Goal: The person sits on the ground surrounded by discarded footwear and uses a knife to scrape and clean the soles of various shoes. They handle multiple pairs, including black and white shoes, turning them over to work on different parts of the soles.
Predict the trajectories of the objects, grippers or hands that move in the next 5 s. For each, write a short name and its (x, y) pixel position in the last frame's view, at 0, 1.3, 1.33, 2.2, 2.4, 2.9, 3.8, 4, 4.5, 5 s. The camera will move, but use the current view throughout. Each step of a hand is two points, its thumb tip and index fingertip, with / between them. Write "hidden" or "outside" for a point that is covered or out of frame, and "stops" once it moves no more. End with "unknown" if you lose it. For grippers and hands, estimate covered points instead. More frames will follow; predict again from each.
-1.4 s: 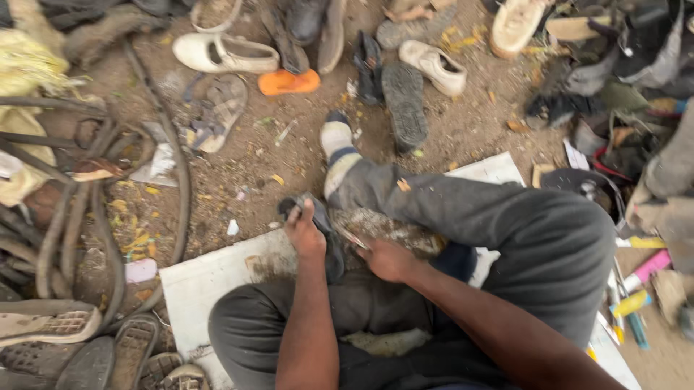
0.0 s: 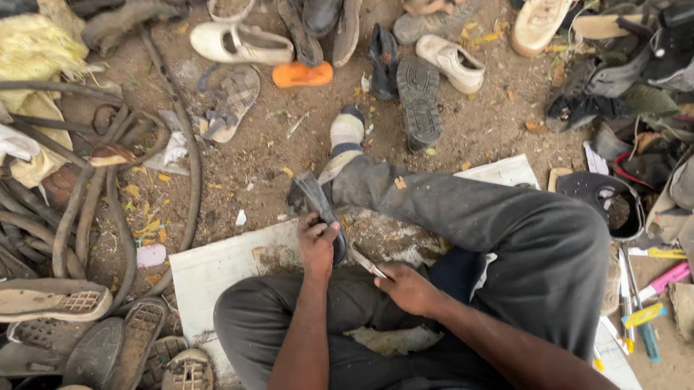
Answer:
knife with steel blade: (367, 263) (357, 258) (359, 258) (370, 261) (366, 245) (361, 255) (371, 230) (368, 230) (348, 253) (345, 216)
black sandal upper: (320, 211) (297, 207) (295, 208) (275, 255) (260, 255) (262, 214) hidden hidden hidden hidden
brown sandal sole: hidden (337, 217) (337, 217) (337, 217) (337, 217) (337, 217) (314, 223) hidden hidden hidden
dusty grey strapped sandal: (230, 104) (230, 104) (230, 104) (230, 104) (230, 104) (230, 104) (230, 104) (230, 104) (221, 65) (294, 186)
left hand: (336, 227)/(321, 216) (324, 227)/(315, 223) (324, 230)/(314, 225) (310, 264)/(301, 262) (307, 255)/(299, 257) (280, 224)/(272, 233) (306, 228)/(275, 233) (256, 224)/(229, 232) (245, 92)/(204, 71) (311, 215)/(282, 194)
right hand: (371, 276)/(370, 271) (353, 267)/(360, 267) (358, 273)/(366, 271) (387, 276)/(376, 257) (388, 264)/(380, 240) (367, 267)/(361, 255) (384, 246)/(377, 219) (385, 252)/(382, 236) (365, 264)/(358, 260) (360, 241)/(360, 224)

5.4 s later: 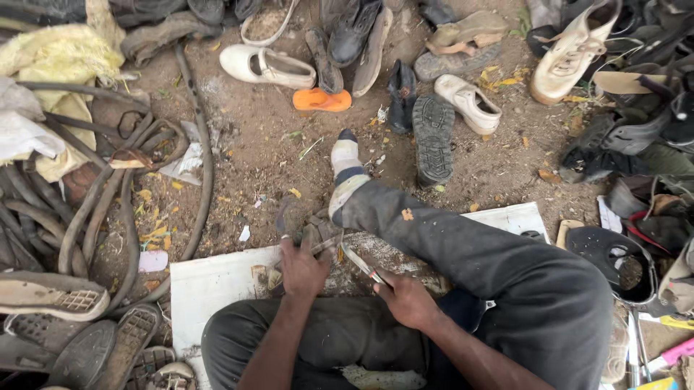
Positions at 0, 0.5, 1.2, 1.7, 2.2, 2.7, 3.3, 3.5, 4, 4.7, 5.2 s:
knife with steel blade: (363, 266) (361, 249) (356, 246) (350, 241) (349, 245) (357, 259) (354, 263) (349, 273) stops
dusty grey strapped sandal: (314, 238) (313, 238) (317, 238) (315, 237) (313, 236) (318, 247) (320, 248) stops
left hand: (328, 254)/(308, 231) (330, 254)/(320, 239) (331, 249)/(324, 236) (324, 256)/(318, 253) (316, 252)/(318, 251) (316, 247)/(315, 246) (316, 248)/(316, 247) (314, 248)/(314, 247) (312, 244)/(312, 245) (308, 241)/(308, 240) (313, 238)/(312, 240)
right hand: (375, 284)/(376, 269) (371, 265)/(368, 249) (367, 258)/(363, 243) (364, 257)/(363, 248) (364, 266)/(362, 259) (363, 271)/(362, 262) (360, 276)/(360, 266) (356, 280)/(356, 271) (354, 281)/(355, 271) (350, 287)/(350, 277) (352, 289)/(353, 279)

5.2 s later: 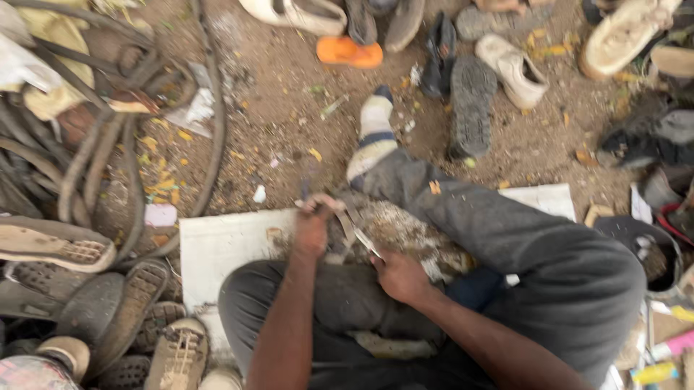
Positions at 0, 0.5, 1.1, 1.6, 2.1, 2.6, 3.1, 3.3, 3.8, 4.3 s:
knife with steel blade: (365, 242) (365, 238) (379, 264) (370, 257) (368, 264) (370, 264) (390, 229) (393, 226) (388, 227) (347, 193)
left hand: (332, 207)/(331, 208) (344, 225)/(339, 211) (350, 225)/(336, 216) (351, 223)/(336, 216) (342, 228)/(328, 226) (329, 222)/(320, 205) (370, 235)/(361, 216) (360, 221)/(353, 213) (353, 219)/(338, 204) (346, 216)/(338, 221)
right hand: (371, 261)/(371, 251) (377, 255)/(377, 253) (383, 274)/(382, 266) (378, 275)/(381, 266) (375, 281)/(376, 267) (378, 281)/(377, 260) (401, 255)/(404, 238) (403, 255)/(407, 241) (399, 252)/(403, 236) (374, 234)/(366, 201)

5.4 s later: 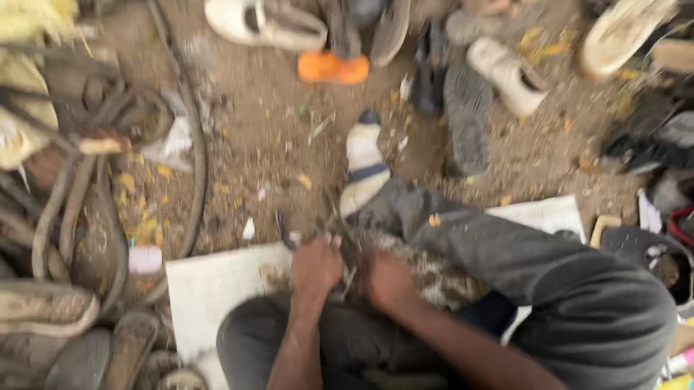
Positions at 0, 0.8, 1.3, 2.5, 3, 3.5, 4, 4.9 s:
knife with steel blade: (344, 225) (336, 219) (355, 265) (331, 236) (334, 242) (378, 241) (371, 255) (362, 280)
dusty grey strapped sandal: (343, 255) (335, 267) (328, 262) (330, 269) (330, 257) (338, 247) stops
left hand: (341, 245)/(333, 253) (318, 243)/(310, 253) (284, 248)/(284, 246) (289, 223)/(299, 225) (295, 222)/(302, 227) (341, 265)/(311, 250) (327, 239)/(316, 229) (326, 248)/(322, 246)
right hand: (362, 265)/(362, 257) (353, 257)/(355, 241) (356, 270)/(357, 257) (343, 250)/(340, 233) (351, 263)/(350, 253) (393, 272)/(393, 247) (389, 293)/(390, 262) (369, 297)/(367, 274)

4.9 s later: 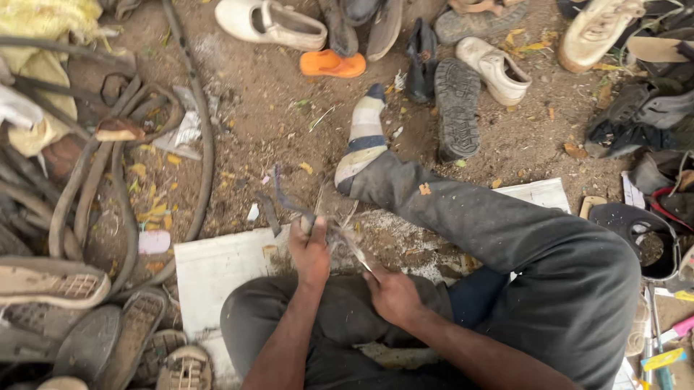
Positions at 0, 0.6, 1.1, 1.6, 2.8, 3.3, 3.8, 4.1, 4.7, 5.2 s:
knife with steel blade: (358, 255) (348, 259) (328, 282) (343, 242) (327, 260) (342, 266) (404, 254) (379, 231) (351, 241) (373, 261)
dusty grey strapped sandal: (334, 225) (330, 227) (294, 215) (331, 237) (330, 229) (336, 226) (350, 215) (327, 223) (388, 177) hidden
purple-grey sandal straps: hidden hidden hidden (306, 217) (310, 216) (193, 270) hidden hidden hidden hidden
dark grey shoe with treaded sole: (458, 109) (458, 109) (458, 109) (458, 109) (458, 109) (458, 109) (458, 109) (458, 109) (458, 109) (416, 124)
left hand: (323, 225)/(320, 224) (311, 220)/(302, 214) (273, 220)/(281, 217) (313, 246)/(296, 244) (312, 254)/(299, 252) (180, 258)/(176, 259) (389, 225)/(372, 202) (350, 256)/(327, 241) (452, 173)/(413, 150) (388, 155)/(392, 143)
right hand: (364, 270)/(362, 250) (350, 271)/(348, 248) (354, 303)/(349, 279) (361, 267)/(360, 250) (346, 284)/(337, 261) (353, 288)/(350, 268) (410, 278)/(408, 257) (389, 257)/(390, 236) (372, 271)/(371, 257) (373, 268)/(368, 254)

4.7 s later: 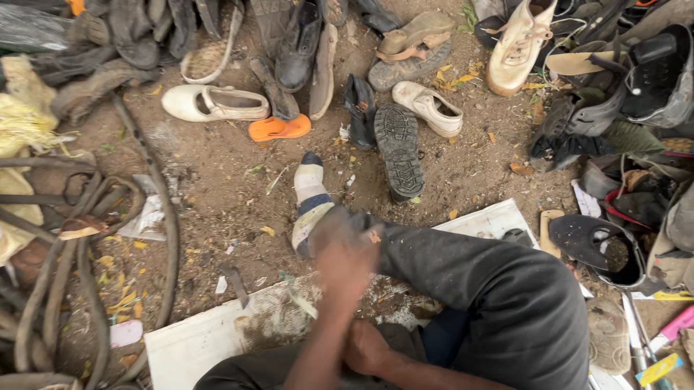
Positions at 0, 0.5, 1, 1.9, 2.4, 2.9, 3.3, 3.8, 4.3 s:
knife with steel blade: (305, 305) (331, 322) (324, 314) outside (343, 315) (299, 305) (325, 317) (316, 308) (325, 319)
dark grey shoe with treaded sole: (399, 151) (351, 180) (254, 272) (306, 255) (307, 257) (300, 264) (300, 269) (301, 267) (308, 267)
left hand: (379, 229)/(343, 211) (321, 218)/(327, 204) (210, 329)/(200, 334) (285, 312)/(277, 301) (293, 309)/(293, 305) (291, 321)/(291, 316) (291, 318)/(291, 318) (297, 310)/(293, 310) (309, 308)/(303, 306)
right hand: (329, 335)/(329, 319) (331, 331)/(325, 315) (336, 333)/(336, 314) outside (357, 336)/(355, 315) (330, 321)/(323, 302) (360, 345)/(342, 310) (331, 326)/(326, 304) (333, 331)/(332, 330)

